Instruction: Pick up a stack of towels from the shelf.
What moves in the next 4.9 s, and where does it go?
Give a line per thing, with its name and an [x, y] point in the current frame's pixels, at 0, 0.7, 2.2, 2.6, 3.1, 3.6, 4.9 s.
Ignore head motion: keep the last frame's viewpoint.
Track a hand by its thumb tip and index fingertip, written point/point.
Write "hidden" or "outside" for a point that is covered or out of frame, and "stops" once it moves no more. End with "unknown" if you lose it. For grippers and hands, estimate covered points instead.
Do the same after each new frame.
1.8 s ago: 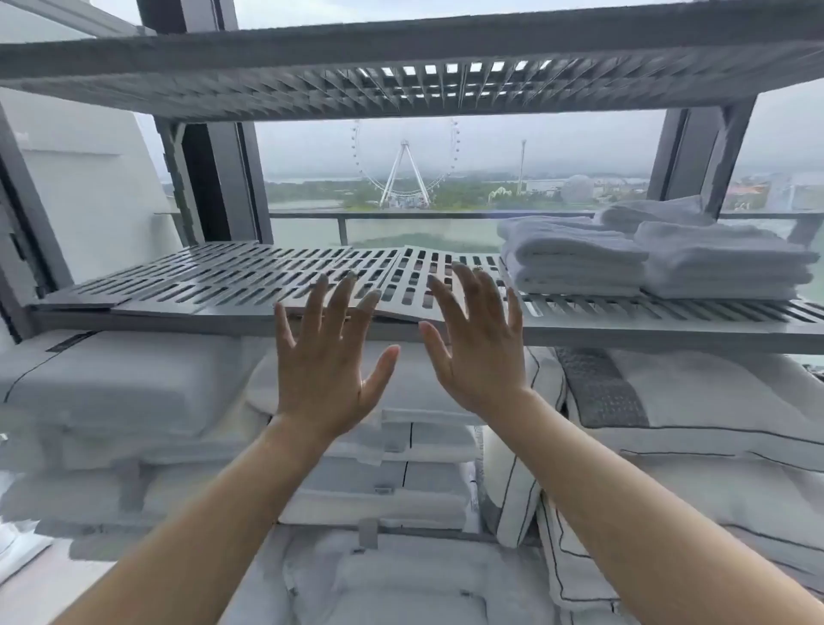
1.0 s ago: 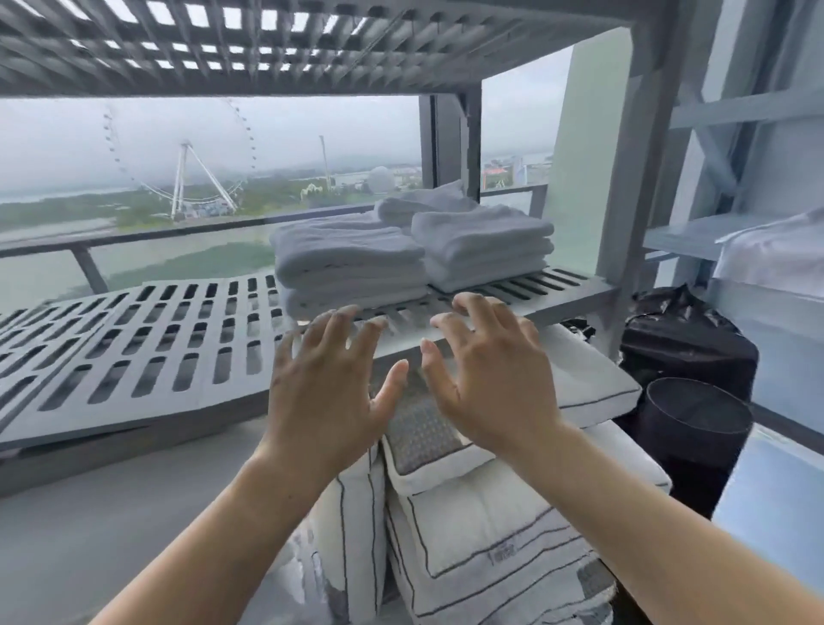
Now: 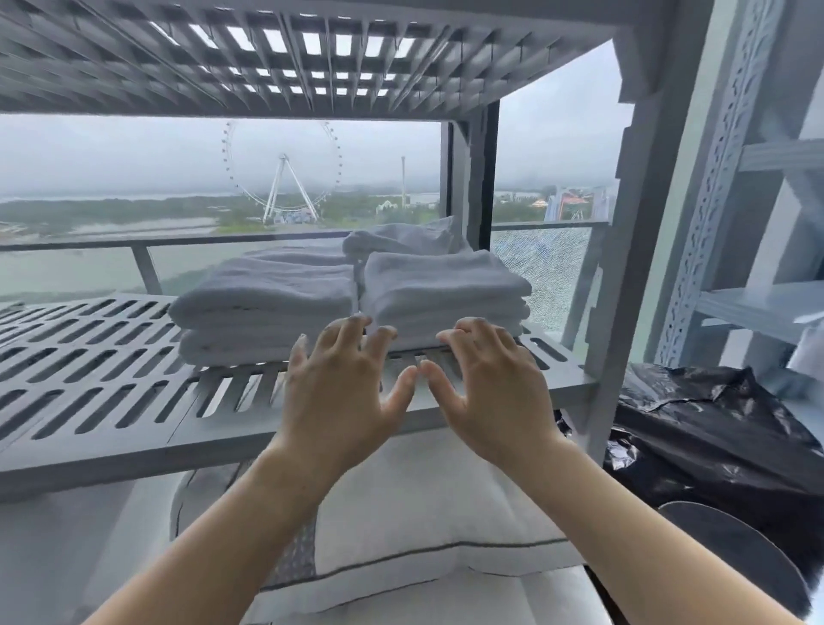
left hand: [415, 366]/[393, 332] [433, 296]/[423, 263] [421, 231]/[410, 214] [417, 240]/[403, 224] [407, 263]/[399, 242] [400, 251]/[403, 244] [389, 253]/[406, 227]
right hand: [425, 365]/[445, 347] [454, 299]/[457, 278] [429, 234]/[432, 226] [422, 237]/[428, 224] [426, 258]/[421, 235] [444, 252]/[432, 237] [431, 249]/[414, 226]

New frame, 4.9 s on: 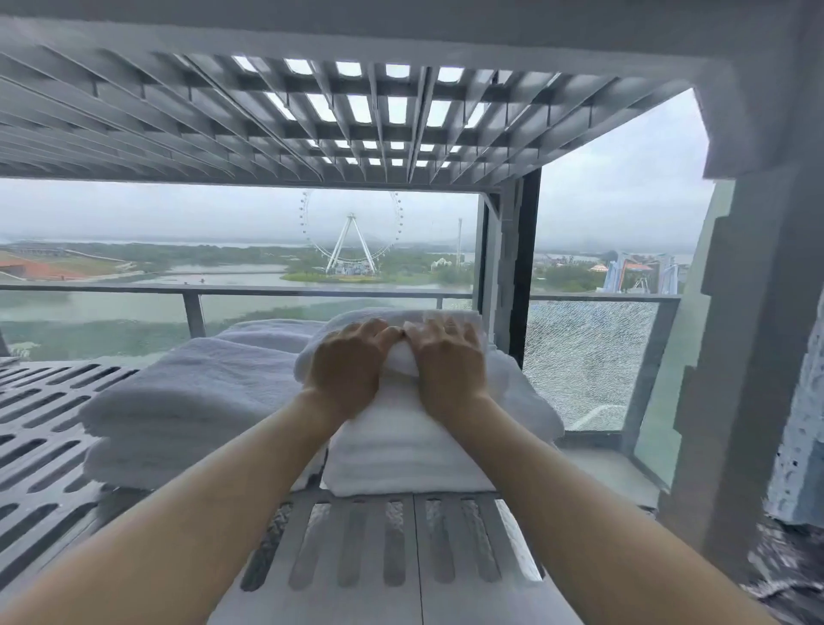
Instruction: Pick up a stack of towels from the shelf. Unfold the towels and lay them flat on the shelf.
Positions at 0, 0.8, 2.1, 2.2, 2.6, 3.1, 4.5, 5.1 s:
white towel: [397, 344] [368, 299] outside hidden hidden outside outside outside
left hand: [372, 353]/[399, 320] [314, 304]/[353, 272] outside outside outside outside outside outside
right hand: [428, 351]/[410, 318] [429, 316]/[395, 272] outside outside outside outside outside outside

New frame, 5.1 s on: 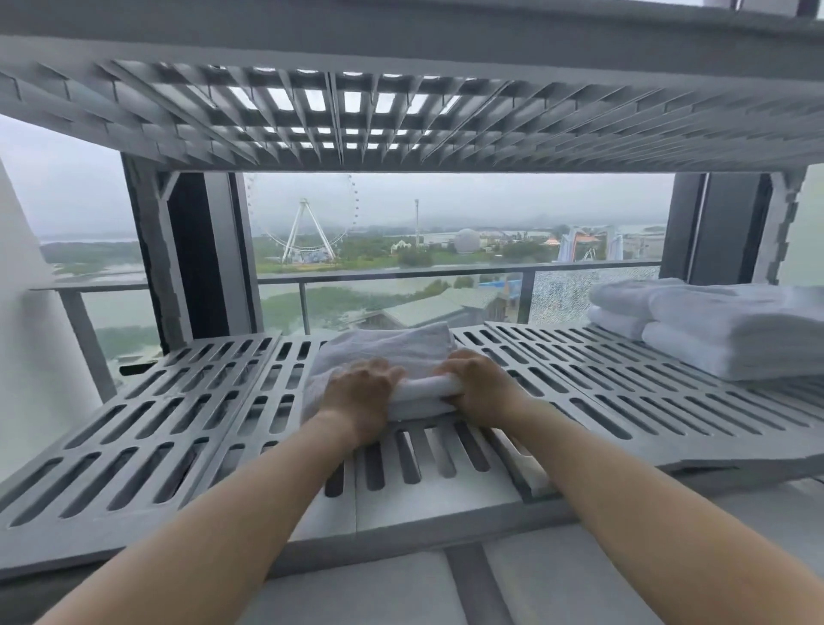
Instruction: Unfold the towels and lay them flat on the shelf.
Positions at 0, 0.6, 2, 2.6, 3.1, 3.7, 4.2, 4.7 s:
white towel: [393, 367] [404, 370] [340, 387] [343, 387] [415, 371] [450, 369] stops
left hand: [382, 406]/[403, 373] [411, 356]/[416, 341] [265, 355]/[259, 306] [247, 375]/[230, 308] [341, 366]/[325, 306] [399, 382]/[424, 357] [391, 386]/[390, 366] [400, 327]/[406, 322]
right hand: [450, 394]/[437, 378] [457, 378]/[455, 351] [347, 387]/[345, 347] [341, 396]/[356, 372] [436, 356]/[429, 340] [441, 376]/[429, 351] [453, 353]/[436, 346] [496, 320]/[490, 324]

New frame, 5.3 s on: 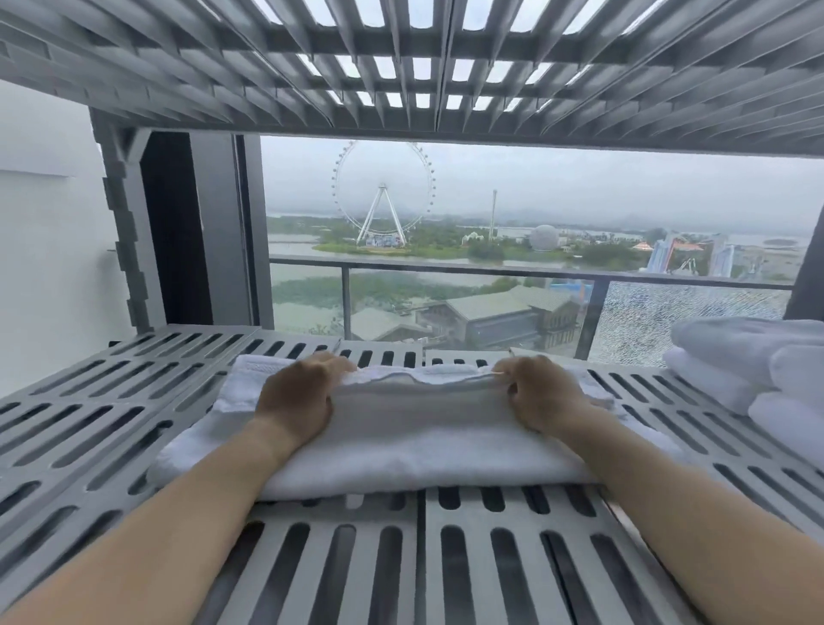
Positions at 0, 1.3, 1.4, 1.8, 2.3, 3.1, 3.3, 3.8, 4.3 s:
left hand: [315, 383]/[356, 364] [290, 368]/[304, 367] [310, 382]/[312, 383] [356, 424]/[341, 409] [355, 436]/[347, 418] [324, 410]/[383, 392] [361, 419]/[383, 400] [347, 357]/[352, 355] [360, 347]/[371, 336]
right hand: [522, 380]/[493, 373] [480, 363]/[489, 369] [475, 369]/[483, 382] [459, 403]/[458, 393] [454, 420]/[463, 402] [534, 396]/[506, 397] [515, 409]/[496, 387] [511, 346]/[507, 345] [504, 325]/[490, 325]

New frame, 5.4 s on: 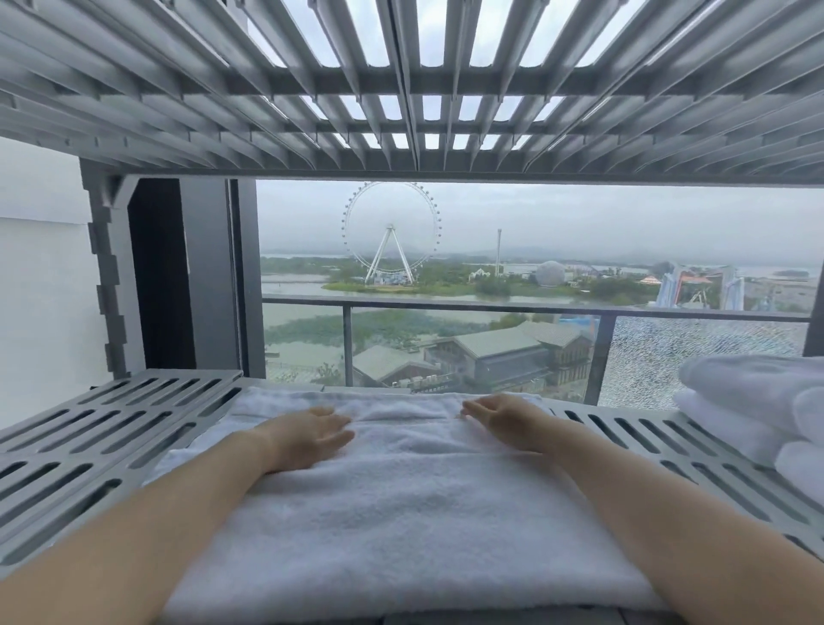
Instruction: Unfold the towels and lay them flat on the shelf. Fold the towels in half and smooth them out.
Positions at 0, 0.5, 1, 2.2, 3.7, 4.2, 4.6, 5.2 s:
white towel: [402, 479] [404, 486] [395, 493] [354, 520] [449, 547] [384, 523] [359, 502] [342, 506]
left hand: [354, 431]/[355, 415] [351, 465]/[332, 470] [362, 498]/[372, 461] [477, 541]/[487, 496] [608, 562]/[534, 496] [375, 537]/[371, 497] [225, 515]/[261, 478] [205, 518]/[224, 464]
right hand: [462, 403]/[460, 418] [479, 447]/[493, 456] [432, 487]/[447, 457] [531, 484]/[503, 475] [573, 510]/[545, 488] [427, 523]/[419, 510] [267, 513]/[299, 467] [254, 529]/[276, 475]

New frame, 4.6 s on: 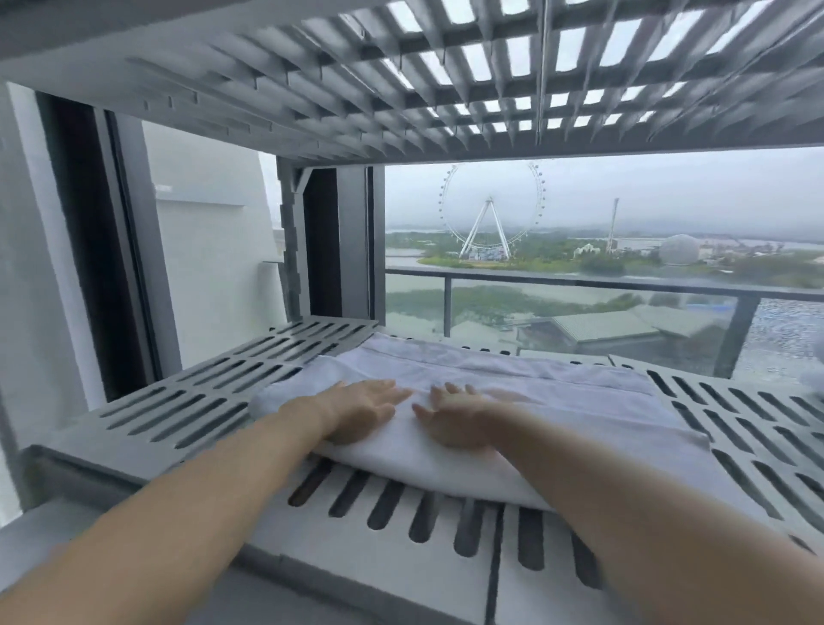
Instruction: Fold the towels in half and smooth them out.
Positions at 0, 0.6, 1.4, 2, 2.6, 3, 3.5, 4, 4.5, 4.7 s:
white towel: [479, 412] [469, 410] [412, 409] [431, 410] [447, 413] [449, 415] [450, 418] [463, 422] [468, 426] [471, 427]
left hand: [390, 404]/[409, 387] [378, 404]/[382, 377] [287, 460]/[337, 424] [340, 418]/[366, 404] [370, 373]/[357, 376] [430, 379]/[441, 368] [466, 389]/[472, 370] [473, 366]/[474, 354] [466, 364]/[465, 342] [466, 363]/[463, 343]
right hand: [417, 406]/[433, 384] [410, 414]/[418, 387] [336, 462]/[333, 423] [361, 405]/[371, 393] [478, 385]/[498, 395] [458, 390]/[466, 373] [469, 390]/[474, 374] [488, 371]/[491, 359] [512, 359]/[511, 347] [510, 364]/[508, 346]

